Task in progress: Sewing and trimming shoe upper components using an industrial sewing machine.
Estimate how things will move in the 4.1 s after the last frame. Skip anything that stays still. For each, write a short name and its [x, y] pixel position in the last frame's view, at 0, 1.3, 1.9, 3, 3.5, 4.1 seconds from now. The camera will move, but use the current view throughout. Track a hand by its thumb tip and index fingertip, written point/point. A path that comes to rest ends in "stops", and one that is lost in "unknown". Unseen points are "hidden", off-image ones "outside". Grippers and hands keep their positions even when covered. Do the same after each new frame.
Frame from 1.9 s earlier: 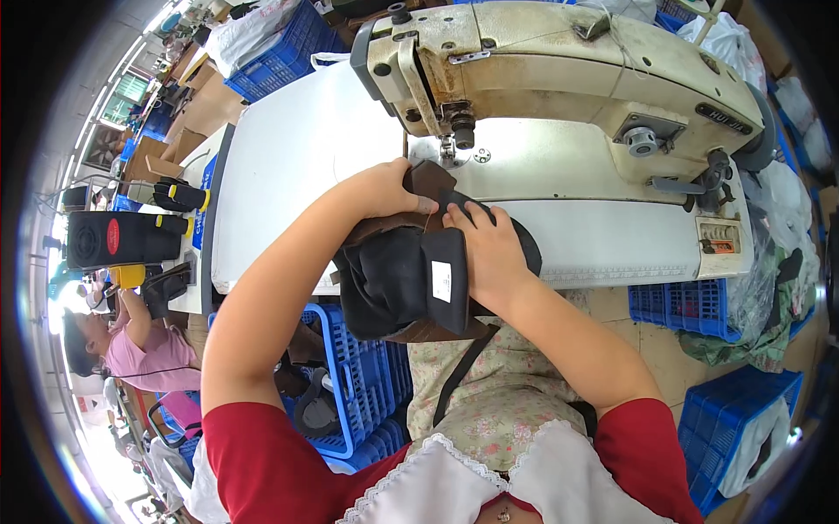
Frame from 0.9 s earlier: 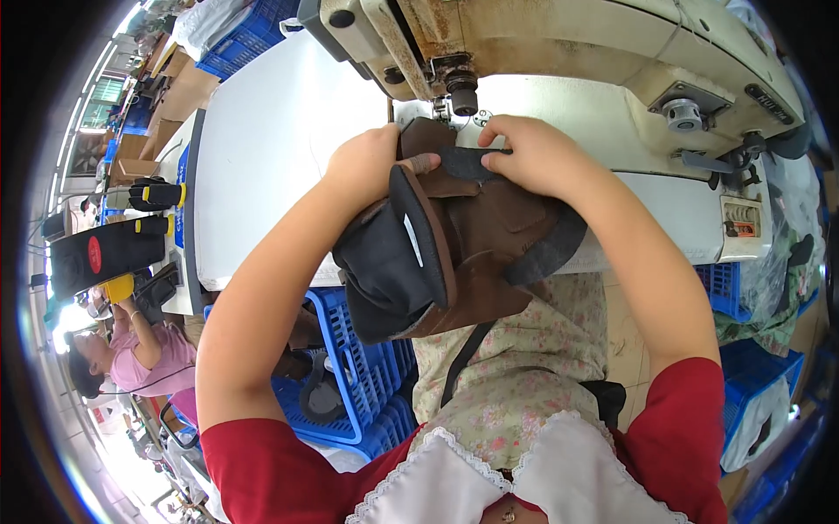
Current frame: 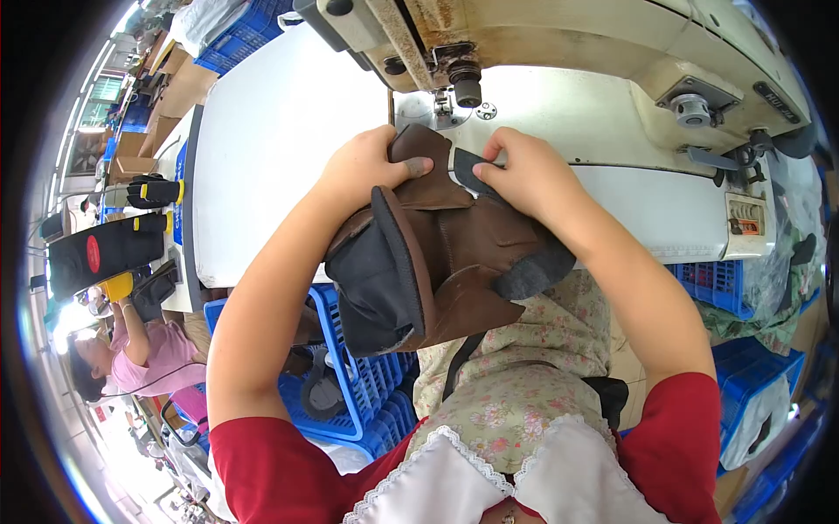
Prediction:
brown leather shoe upper: [439, 242] [444, 231] [449, 220] [445, 213] stops
left hand: [431, 166]/[394, 156] [430, 151]/[387, 142] [431, 139]/[385, 135] [431, 126]/[386, 122] [426, 121]/[394, 120] [428, 120]/[401, 119]
right hand: [478, 175]/[495, 163] [472, 150]/[479, 144] [469, 140]/[477, 130] [461, 125]/[472, 103] [466, 119]/[477, 96] [467, 120]/[474, 106]

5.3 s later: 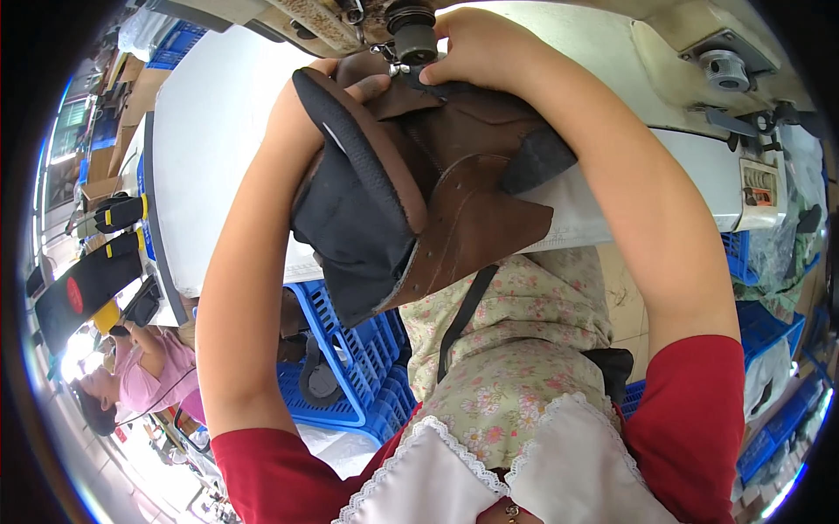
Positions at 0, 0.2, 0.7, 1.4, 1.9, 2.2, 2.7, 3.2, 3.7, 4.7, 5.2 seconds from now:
brown leather shoe upper: [413, 181] [412, 182] [414, 180] [407, 189] [402, 182] [398, 180] [392, 170] [384, 170] [375, 148] [352, 152] [348, 151]
left hand: [387, 78]/[361, 72] [389, 79]/[362, 71] [390, 77]/[364, 70] [394, 120]/[368, 79] [383, 111]/[368, 73] [381, 107]/[368, 70] [390, 96]/[386, 64] [284, 108]/[282, 111] [452, 218]/[373, 159] [480, 203]/[422, 114] [461, 200]/[421, 111]

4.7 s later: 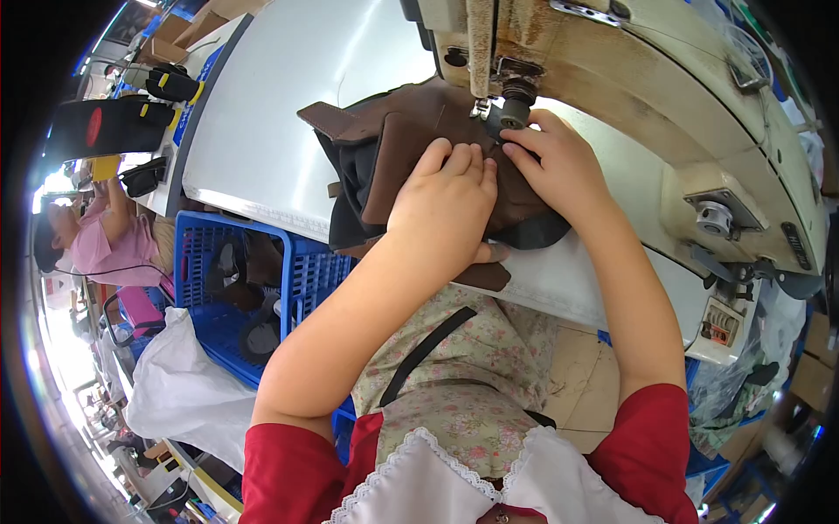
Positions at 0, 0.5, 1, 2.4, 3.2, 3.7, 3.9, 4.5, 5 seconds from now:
brown leather shoe upper: [417, 157] [413, 155] [415, 133] [401, 116] [397, 121] [397, 113] [398, 110] [407, 97] [412, 87]
left hand: [493, 247]/[486, 158] [479, 238]/[487, 156] [449, 219]/[478, 151] [459, 196]/[479, 161] [443, 201]/[474, 174] [439, 198]/[475, 172] [441, 194]/[476, 170] [432, 178]/[470, 158] [430, 160]/[466, 145]
right hand: [509, 149]/[509, 138] [513, 151]/[512, 137] [514, 153]/[514, 136] [532, 168]/[498, 146] [533, 176]/[496, 149] [530, 178]/[498, 151] [531, 176]/[498, 148] [522, 178]/[495, 149] [517, 175]/[494, 141]

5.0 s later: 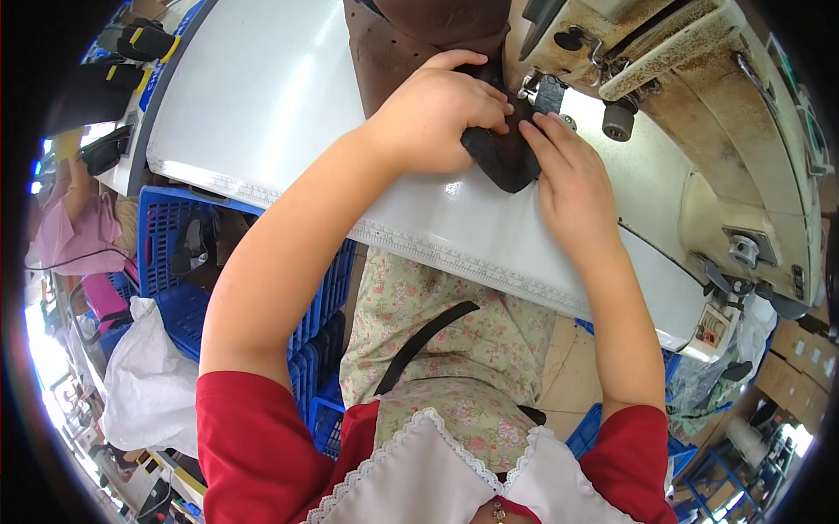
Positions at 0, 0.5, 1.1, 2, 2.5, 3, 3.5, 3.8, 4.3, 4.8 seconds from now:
brown leather shoe upper: [443, 52] [447, 47] [451, 39] [447, 36] [449, 32] [447, 30] [442, 32] [448, 29] [438, 37] [431, 35]
gray sewing machine handwheel: [792, 304] [792, 304] [792, 304] [792, 304] [792, 304] [792, 304] [792, 304] [792, 304] [795, 288] [797, 284]
left hand: [454, 139]/[497, 128] [460, 130]/[492, 121] [474, 114]/[491, 109] [470, 112]/[481, 109] [470, 112]/[482, 107] unknown
right hand: [548, 167]/[529, 127] [543, 165]/[527, 123] [537, 164]/[527, 123] [527, 161]/[526, 125] [524, 163]/[524, 127] [524, 161]/[524, 127] [525, 164]/[521, 123] [529, 164]/[528, 129] [816, 290]/[809, 283] [794, 307]/[790, 293]

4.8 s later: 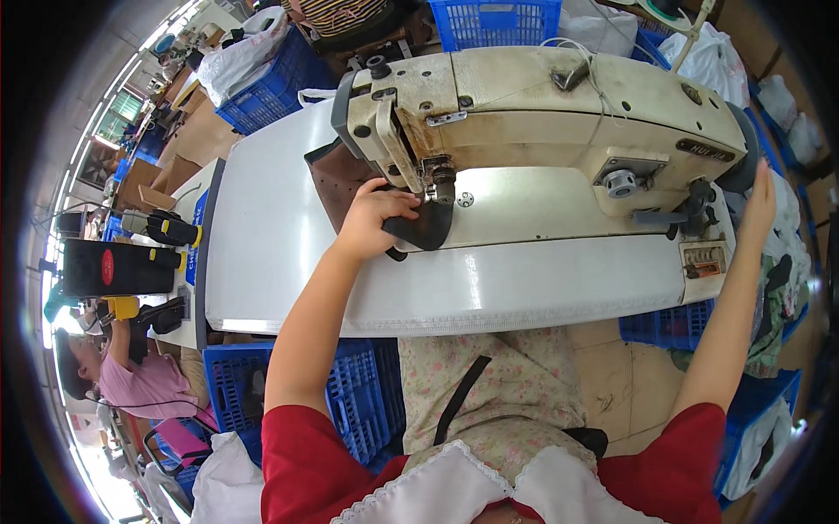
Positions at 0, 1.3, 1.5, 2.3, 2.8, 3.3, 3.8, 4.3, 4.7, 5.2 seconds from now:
brown leather shoe upper: [364, 186] [369, 191] [371, 187] [359, 204] [350, 202] [321, 216] [321, 217] [322, 217] [321, 219] [291, 210]
orange thread snips: [701, 269] [698, 273] [700, 273] [441, 271] [422, 224] [432, 243] [401, 231] stops
gray sewing machine handwheel: [745, 152] [739, 171] stops
left hand: [397, 226]/[411, 218] [400, 228]/[411, 216] [404, 226]/[412, 215] [436, 243]/[431, 224] [440, 235]/[440, 220] [353, 275]/[362, 255] [352, 282]/[363, 257] [353, 282]/[365, 256] [352, 282]/[364, 254] [325, 226]/[325, 213]
right hand: [762, 173]/[756, 165] [710, 283]/[703, 269] [711, 282]/[709, 272] [423, 259]/[431, 221] [406, 206]/[415, 169] [433, 255]/[443, 232] [399, 243]/[407, 222] [389, 237]/[410, 225] [391, 234]/[408, 222] [404, 233]/[411, 216]

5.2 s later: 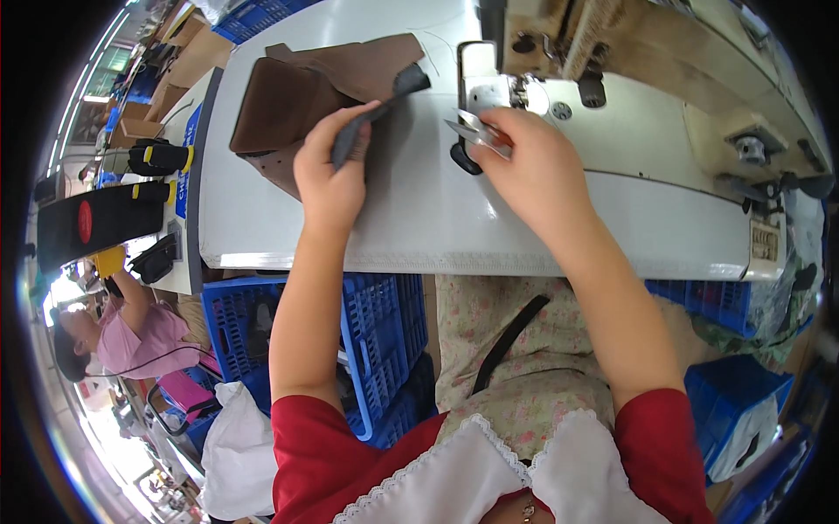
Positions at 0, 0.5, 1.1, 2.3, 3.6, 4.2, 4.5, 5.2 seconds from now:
brown leather shoe upper: [315, 105] [317, 103] [315, 106] [311, 114] [267, 154] [267, 169] [309, 188] [365, 370]
orange thread snips: [477, 134] [439, 111] [432, 114] [451, 94] [706, 253] [765, 265] [776, 267] [776, 267]
left hand: [364, 126]/[365, 109] [359, 130]/[359, 114] [356, 133]/[358, 116] [330, 169]/[338, 151] [264, 176]/[254, 169] [232, 194]/[226, 189] [252, 265]/[263, 209] outside/[99, 315]
right hand: [478, 142]/[486, 121] [443, 124]/[450, 115] [441, 127]/[450, 121] [455, 111]/[462, 102] [682, 247]/[681, 219] [741, 257]/[746, 228] [544, 320]/[545, 258] [485, 421]/[464, 414]

